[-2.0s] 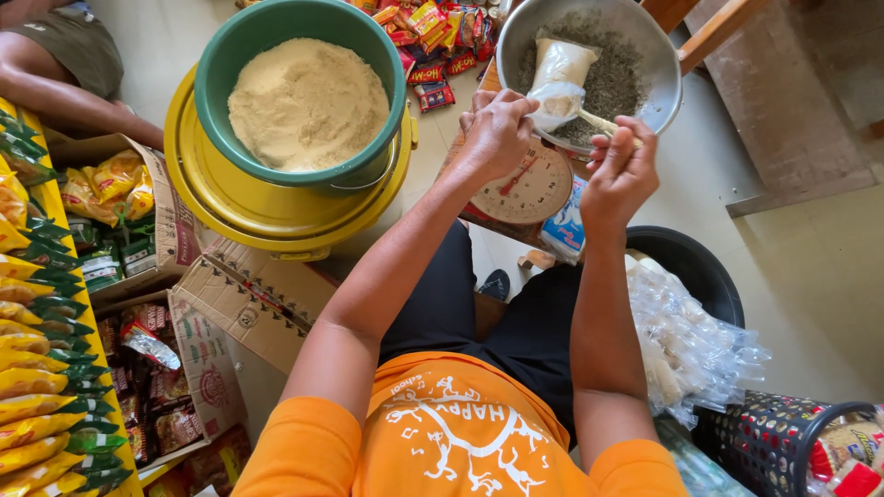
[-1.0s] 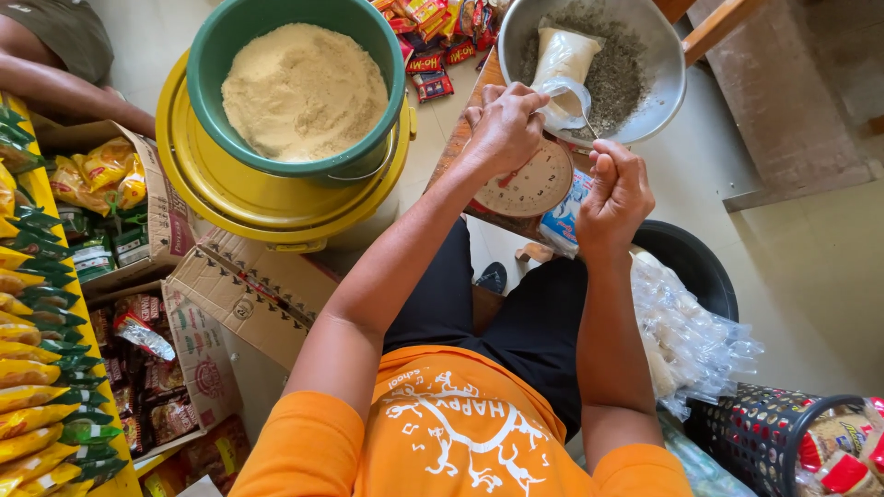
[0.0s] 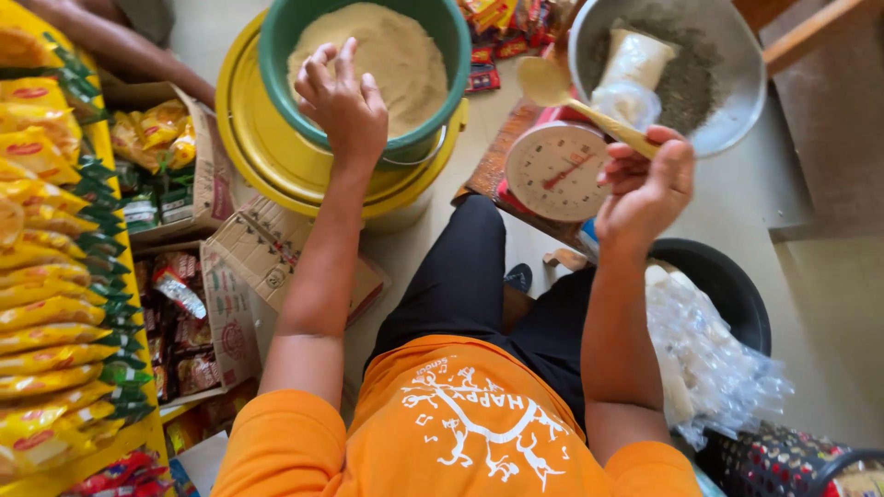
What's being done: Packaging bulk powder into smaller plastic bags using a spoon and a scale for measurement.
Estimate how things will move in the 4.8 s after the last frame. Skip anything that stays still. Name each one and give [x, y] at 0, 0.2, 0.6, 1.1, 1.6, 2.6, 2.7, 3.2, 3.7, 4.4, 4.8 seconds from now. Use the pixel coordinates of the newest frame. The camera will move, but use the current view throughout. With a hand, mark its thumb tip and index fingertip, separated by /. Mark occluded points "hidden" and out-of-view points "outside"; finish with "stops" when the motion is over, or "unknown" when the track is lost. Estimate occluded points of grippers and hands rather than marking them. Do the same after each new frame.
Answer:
gold spoon: [587, 112] [472, 80] [399, 103] [412, 105] [441, 93] [496, 110] [547, 131] [729, 185] [693, 151] [664, 119] [713, 135]
left hand: [368, 80]/[351, 43] [355, 83]/[344, 49] [357, 83]/[347, 52] [352, 82]/[347, 53] [353, 81]/[346, 52] [360, 84]/[351, 53] [367, 85]/[358, 57] [572, 145]/[598, 129] [579, 150]/[606, 122] [584, 131]/[608, 111] [592, 124]/[632, 95]
right hand: [678, 144]/[651, 138] [514, 91]/[499, 82] [401, 100]/[406, 107] [441, 80]/[430, 91] [498, 97]/[480, 95] [575, 125]/[544, 119] [635, 150]/[603, 145] [831, 234]/[784, 212] [790, 170]/[745, 168] [674, 147]/[668, 135] [781, 172]/[756, 161]

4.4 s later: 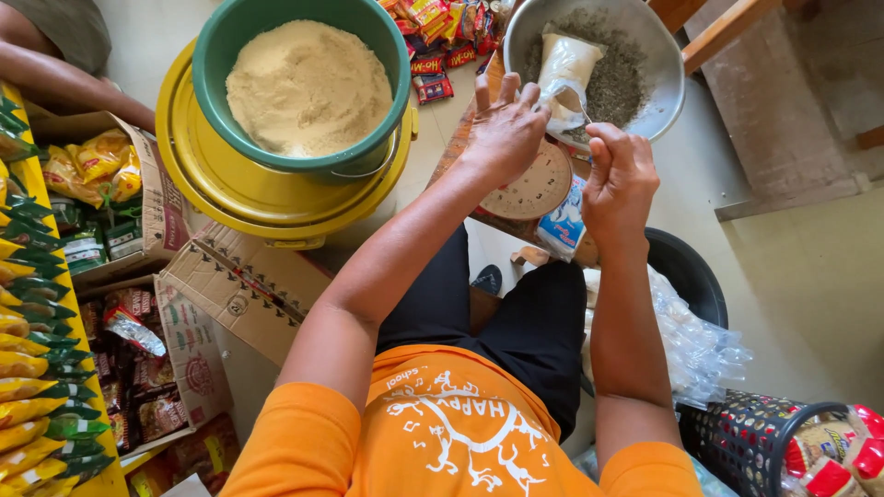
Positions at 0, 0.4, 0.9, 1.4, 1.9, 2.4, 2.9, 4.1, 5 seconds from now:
gold spoon: [586, 117] [630, 129] [458, 109] [355, 101] [353, 115] [378, 98] [452, 82] [599, 123] [603, 127]
left hand: [521, 134]/[542, 113] [526, 127]/[560, 97] [294, 107]/[277, 73] [276, 98]/[261, 68] [272, 99]/[262, 68] [274, 98]/[263, 68] [282, 101]/[269, 70] [540, 116]/[554, 94] [541, 120]/[554, 96]
right hand: [597, 143]/[591, 132] [690, 159]/[670, 150] [528, 117]/[508, 118] [359, 87]/[358, 89] [377, 88]/[370, 97] [439, 89]/[419, 94] [529, 88]/[504, 87] [655, 133]/[633, 132] [622, 162]/[611, 149]

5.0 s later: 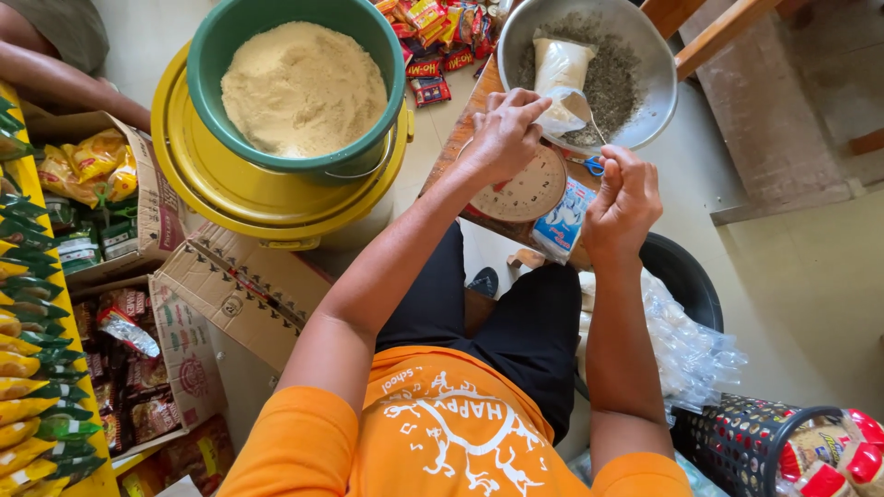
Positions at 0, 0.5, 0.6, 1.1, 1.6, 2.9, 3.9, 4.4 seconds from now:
gold spoon: [597, 128] [579, 121] [575, 120] [593, 132] [617, 142] [713, 198] [697, 196] [676, 186]
small clear plastic bag of powder: [562, 81] [563, 80] [561, 80] [560, 80] [559, 78] [562, 54] [567, 78] [575, 78]
left hand: [536, 122]/[550, 99] [537, 116]/[552, 93] [536, 116]/[551, 94] [540, 129]/[555, 105] [532, 119]/[543, 97] [565, 110]/[579, 113] [527, 127]/[557, 133] [562, 111]/[558, 118]
right hand: [616, 163]/[605, 150] [592, 135]/[586, 125] [590, 133]/[583, 124] [617, 164]/[607, 152] [678, 180]/[659, 171] [749, 264]/[738, 247] [738, 261]/[728, 243] [725, 247]/[711, 230]

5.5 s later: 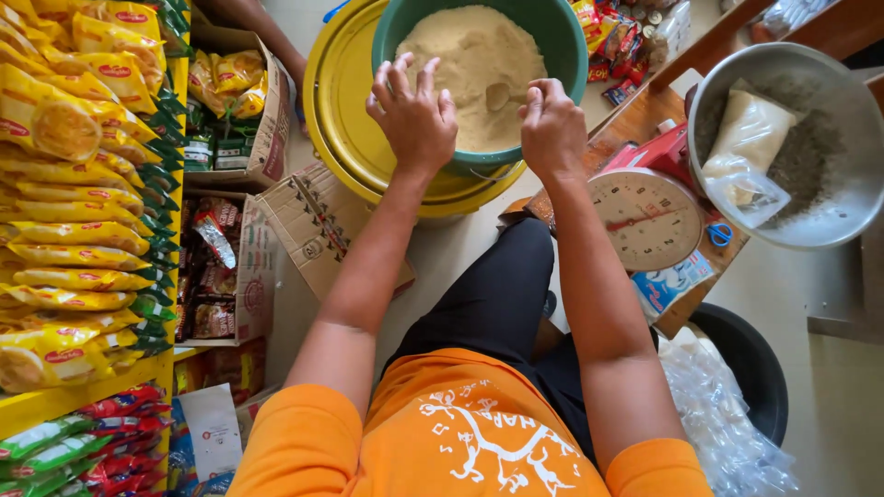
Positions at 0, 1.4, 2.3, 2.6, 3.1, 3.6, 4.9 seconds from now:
gold spoon: [517, 98] [704, 192] [812, 250] [814, 232] [803, 225] [819, 248] [528, 95]
small clear plastic bag of powder: [745, 149] [745, 149] [760, 156] [763, 153] [763, 157] [761, 152] [751, 149]
left hand: [441, 93]/[434, 61] [446, 97]/[442, 71] [721, 199]/[745, 190] [702, 195]/[750, 178] [705, 205]/[754, 176] [704, 207]/[757, 176] [452, 82]/[454, 54]
right hand: [534, 88]/[529, 88] [808, 234]/[770, 221] outside/[865, 280] outside/[856, 248] [817, 259]/[810, 237] [831, 299]/[822, 277] [539, 100]/[532, 93]

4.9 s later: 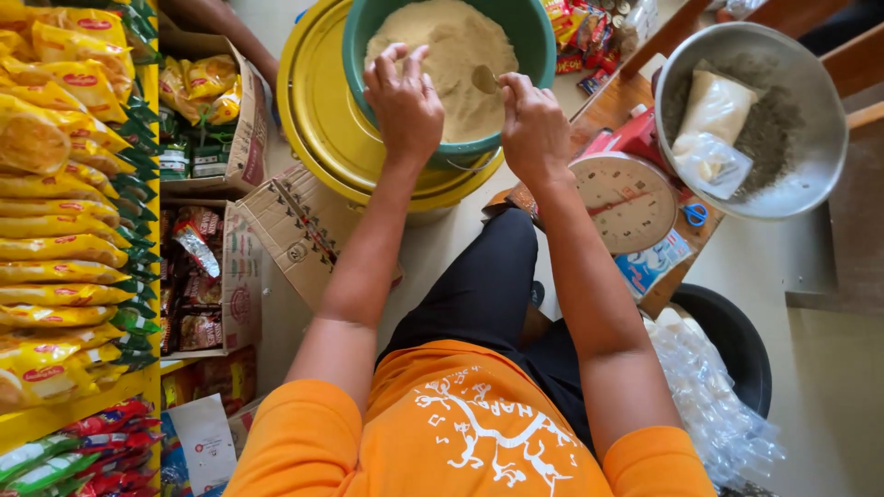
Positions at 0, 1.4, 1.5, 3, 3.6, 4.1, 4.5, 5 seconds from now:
gold spoon: [497, 84] [521, 111] [523, 111] [793, 254] [770, 195] [765, 203] [766, 215] [750, 209]
left hand: [422, 76]/[422, 47] [424, 76]/[429, 53] [425, 76]/[430, 54] [690, 177]/[676, 157] [697, 168]/[682, 168] [716, 161]/[728, 130] [720, 148]/[716, 149] [618, 85]/[626, 46]
right hand: [507, 89]/[500, 83] [574, 118]/[556, 113] [580, 118]/[561, 116] outside/[840, 293] [798, 216]/[788, 200] [759, 239]/[761, 220] [771, 270]/[770, 248] [807, 286]/[791, 260]

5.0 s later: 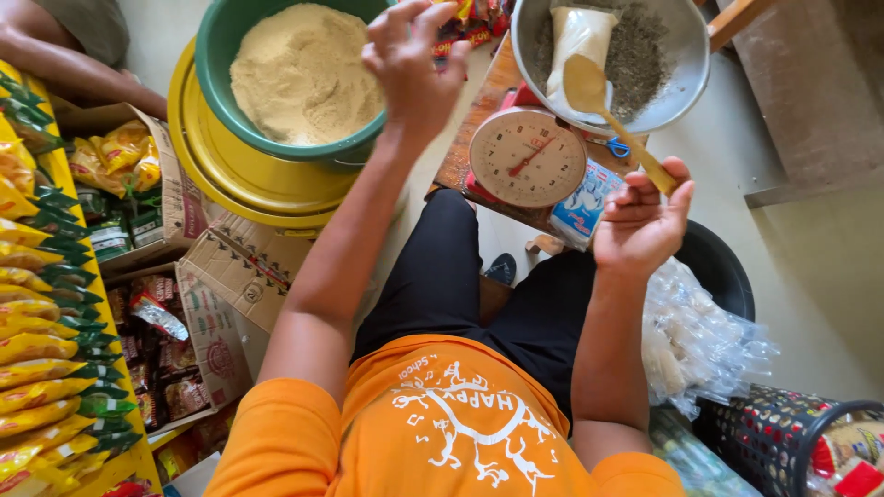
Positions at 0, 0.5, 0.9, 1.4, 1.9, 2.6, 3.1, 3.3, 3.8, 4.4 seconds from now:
gold spoon: [617, 127] [384, 89] [329, 87] [331, 102] [360, 95] [387, 90] [529, 108] [602, 122] [653, 155] [617, 115]
left hand: [456, 43]/[446, 4] [288, 76]/[256, 41] [282, 74]/[252, 41] [276, 76]/[255, 44] [272, 77]/[254, 46] [278, 66]/[244, 38] [436, 53]/[427, 35] [525, 105]/[542, 62] [558, 108]/[579, 90] [558, 111]/[578, 90]
right hand: [687, 185]/[666, 164] [433, 84]/[415, 94] [333, 71]/[335, 74] [363, 80]/[352, 88] [414, 88]/[396, 93] [457, 89]/[435, 91] [614, 130]/[579, 124] [685, 155]/[649, 146] [737, 187]/[700, 179] [644, 129]/[631, 120]

